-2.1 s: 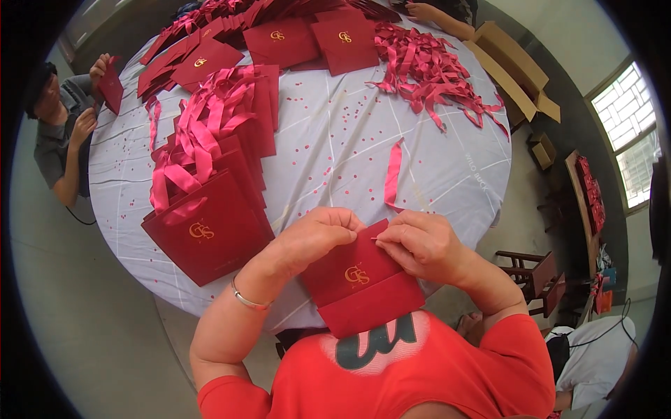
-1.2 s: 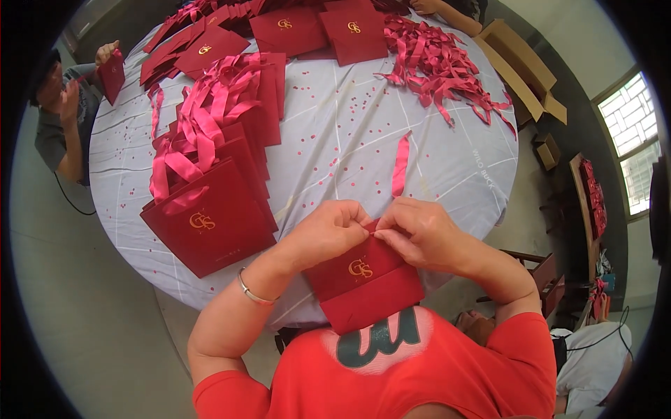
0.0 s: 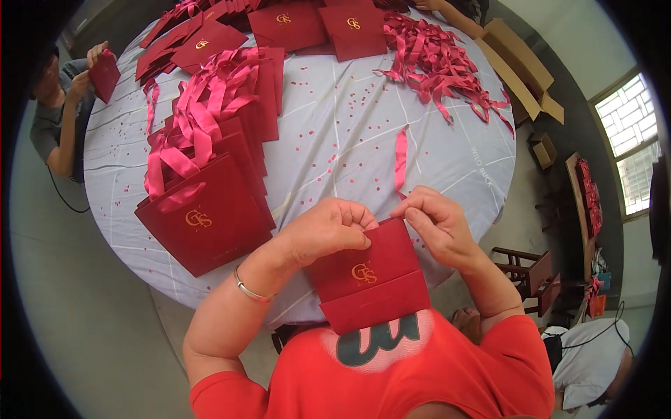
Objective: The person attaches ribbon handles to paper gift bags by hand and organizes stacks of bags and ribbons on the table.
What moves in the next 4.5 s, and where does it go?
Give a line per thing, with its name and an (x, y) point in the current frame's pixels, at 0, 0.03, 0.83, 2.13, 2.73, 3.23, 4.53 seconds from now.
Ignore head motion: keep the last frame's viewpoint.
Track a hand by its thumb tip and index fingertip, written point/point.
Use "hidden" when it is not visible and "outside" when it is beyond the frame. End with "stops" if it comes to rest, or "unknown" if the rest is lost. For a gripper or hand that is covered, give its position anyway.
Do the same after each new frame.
red paper gift bag with gold logo: (367, 275) (367, 275) (368, 276) (373, 284) (379, 285) (380, 286) (373, 282)
pink satin ribbon: (402, 168) (402, 168) (400, 178) (410, 240) (413, 242) (405, 247) (376, 220)
left hand: (367, 243)/(375, 239) (367, 243)/(375, 239) (368, 239)/(374, 235) (380, 241)/(371, 231) (377, 248)/(371, 246) (374, 248)/(369, 239) (370, 243)/(369, 222)
right hand: (403, 216)/(399, 213) (407, 213)/(401, 209) (385, 243)/(389, 238) (382, 217)/(377, 213) (377, 244)/(373, 238) (360, 219)/(352, 206) (360, 175)/(359, 166)

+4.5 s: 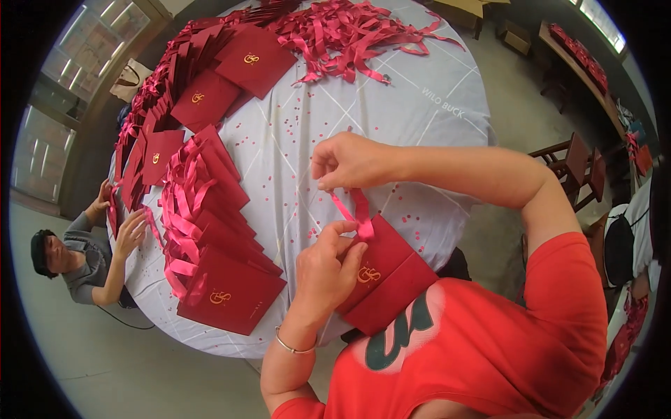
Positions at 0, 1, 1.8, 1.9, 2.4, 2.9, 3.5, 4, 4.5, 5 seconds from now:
pink satin ribbon: (363, 218) (363, 203) (359, 218) (349, 224) (355, 205) (364, 200) (353, 206) (354, 206) (375, 210) (356, 195)
left hand: (362, 245)/(350, 227) (362, 238)/(356, 226) (344, 239)/(350, 228) (346, 240)/(350, 223) (344, 253)/(344, 239) (342, 256)/(354, 236) (342, 248)/(356, 244) (341, 249)/(357, 246) (340, 253)/(358, 245) (346, 255)/(359, 254)
right hand: (324, 189)/(322, 180) (350, 180)/(377, 174) (370, 183)/(368, 179) (368, 224)/(359, 218) (376, 226)/(368, 218) (382, 218)/(381, 211) (377, 231)/(364, 225) (365, 247)/(358, 245) (365, 251)/(367, 250) (363, 251)/(368, 245)

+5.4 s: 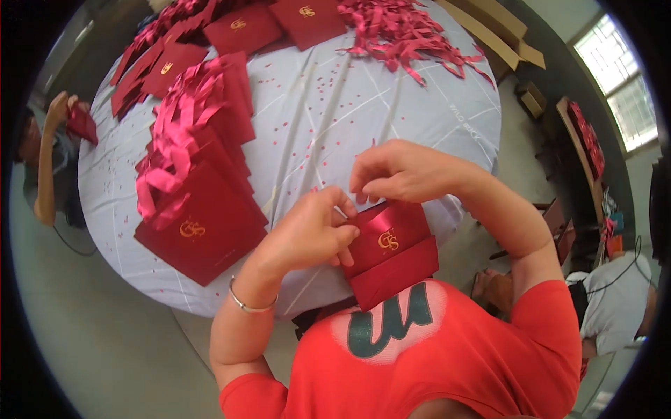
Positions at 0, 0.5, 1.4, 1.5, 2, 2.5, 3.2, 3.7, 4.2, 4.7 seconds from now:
pink satin ribbon: (382, 221) (378, 218) (364, 234) (363, 231) (374, 229) (367, 225) (370, 223) (369, 223) (374, 223) (381, 213)
left hand: (354, 232)/(348, 219) (349, 242)/(345, 232) (348, 248)/(337, 226) (350, 246)/(337, 224) (356, 243)/(345, 228) (348, 242)/(344, 229) (350, 233)/(349, 226) (350, 237)/(350, 229) (333, 220)/(326, 209) (372, 245)/(374, 223)
right hand: (369, 193)/(357, 192) (355, 229)/(348, 230) (347, 224)/(331, 215) (347, 224)/(332, 211) (330, 158)/(324, 151) (326, 142)/(321, 137) (376, 163)/(388, 166) (363, 160)/(370, 154) (397, 196)/(402, 192) (414, 220)/(430, 213)

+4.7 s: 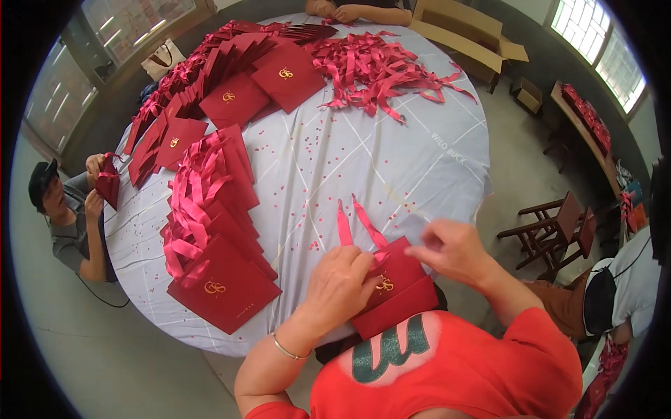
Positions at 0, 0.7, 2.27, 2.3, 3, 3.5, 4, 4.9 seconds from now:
red paper gift bag with gold logo: (390, 289) (396, 156) (362, 272) (363, 272) (364, 283) (361, 284) stops
pink satin ribbon: (377, 251) (326, 92) (323, 211) (322, 211) (327, 221) stops
pink satin ribbon: hidden hidden (348, 168) (351, 170) (363, 190) (362, 187) (362, 187) (360, 197)
left hand: (373, 281)/(371, 262) (322, 225)/(321, 219) (340, 243)/(343, 231) (340, 242)/(342, 233) (346, 254)/(354, 249) stops
right hand: (411, 253)/(426, 244) (429, 188)/(427, 174) (384, 219)/(380, 212) (385, 223)/(381, 216) (376, 259)/(374, 251) (377, 248)/(377, 241) (370, 249)/(371, 244) (370, 249)/(375, 243)

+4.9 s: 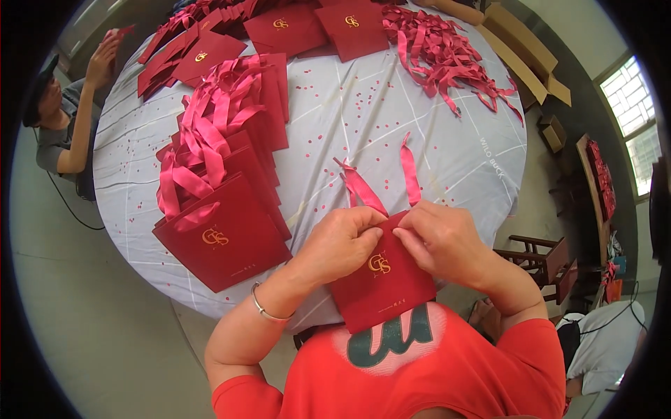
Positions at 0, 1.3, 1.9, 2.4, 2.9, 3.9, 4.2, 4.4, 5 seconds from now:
red paper gift bag with gold logo: (381, 273) (387, 283) (384, 280) (386, 280) (387, 281) (403, 280) (405, 276) (405, 277) (402, 281)
pink satin ribbon: (361, 190) (361, 195) (361, 194) (361, 194) (361, 195) (372, 199) stops
pink satin ribbon: (410, 176) (399, 232) (399, 227) (400, 220) (422, 205) (405, 223) (409, 214) (397, 210) (395, 212)
left hand: (377, 232)/(383, 227) (388, 245)/(377, 232) (384, 237)/(373, 230) (383, 236)/(380, 225) (389, 234)/(383, 232) (363, 237)/(370, 230) (361, 243)/(372, 239) (361, 240)/(372, 238) (366, 241)/(374, 244)
right hand: (404, 234)/(412, 230) (365, 169)/(369, 168) (365, 157)/(367, 155) (400, 197)/(408, 210) (432, 172)/(419, 179) (415, 229)/(410, 222) (422, 217)/(414, 210) (424, 223)/(416, 209) (405, 243)/(405, 233)

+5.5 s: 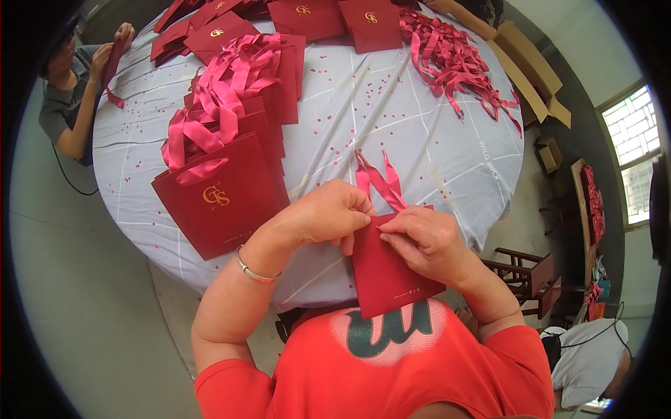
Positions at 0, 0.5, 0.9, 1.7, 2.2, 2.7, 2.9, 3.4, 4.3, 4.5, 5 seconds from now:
red paper gift bag with gold logo: (394, 267) (397, 272) (401, 269) (403, 265) (401, 266) (403, 265) (403, 264) (412, 262) (395, 254) (398, 226) (242, 117)
pink satin ribbon: (370, 180) (372, 180) (372, 180) (369, 165) (366, 167) (369, 165) (369, 164) (388, 182) (379, 177) (380, 159) (247, 35)
pink satin ribbon: (399, 199) (396, 185) (393, 221) (407, 256) (403, 257) (396, 240) (383, 215) (396, 217) (391, 213) (393, 185) (263, 61)
left hand: (368, 220)/(370, 226) (366, 221)/(372, 227) (365, 229)/(373, 234) (365, 238)/(364, 226) (362, 249)/(367, 243) (365, 223)/(379, 213) (362, 203)/(375, 199) (374, 239)/(375, 216) (367, 205)/(344, 191) (365, 188)/(337, 171) (372, 206)/(362, 190)
right hand: (389, 235)/(389, 229) (381, 233)/(380, 230) (380, 241)/(384, 223) (370, 227)/(356, 219) (369, 223)/(361, 210) (369, 219)/(358, 207) (369, 214)/(360, 204) (373, 151)/(381, 143) (420, 211)/(421, 204) (429, 183)/(428, 181) (316, 70)/(314, 70)

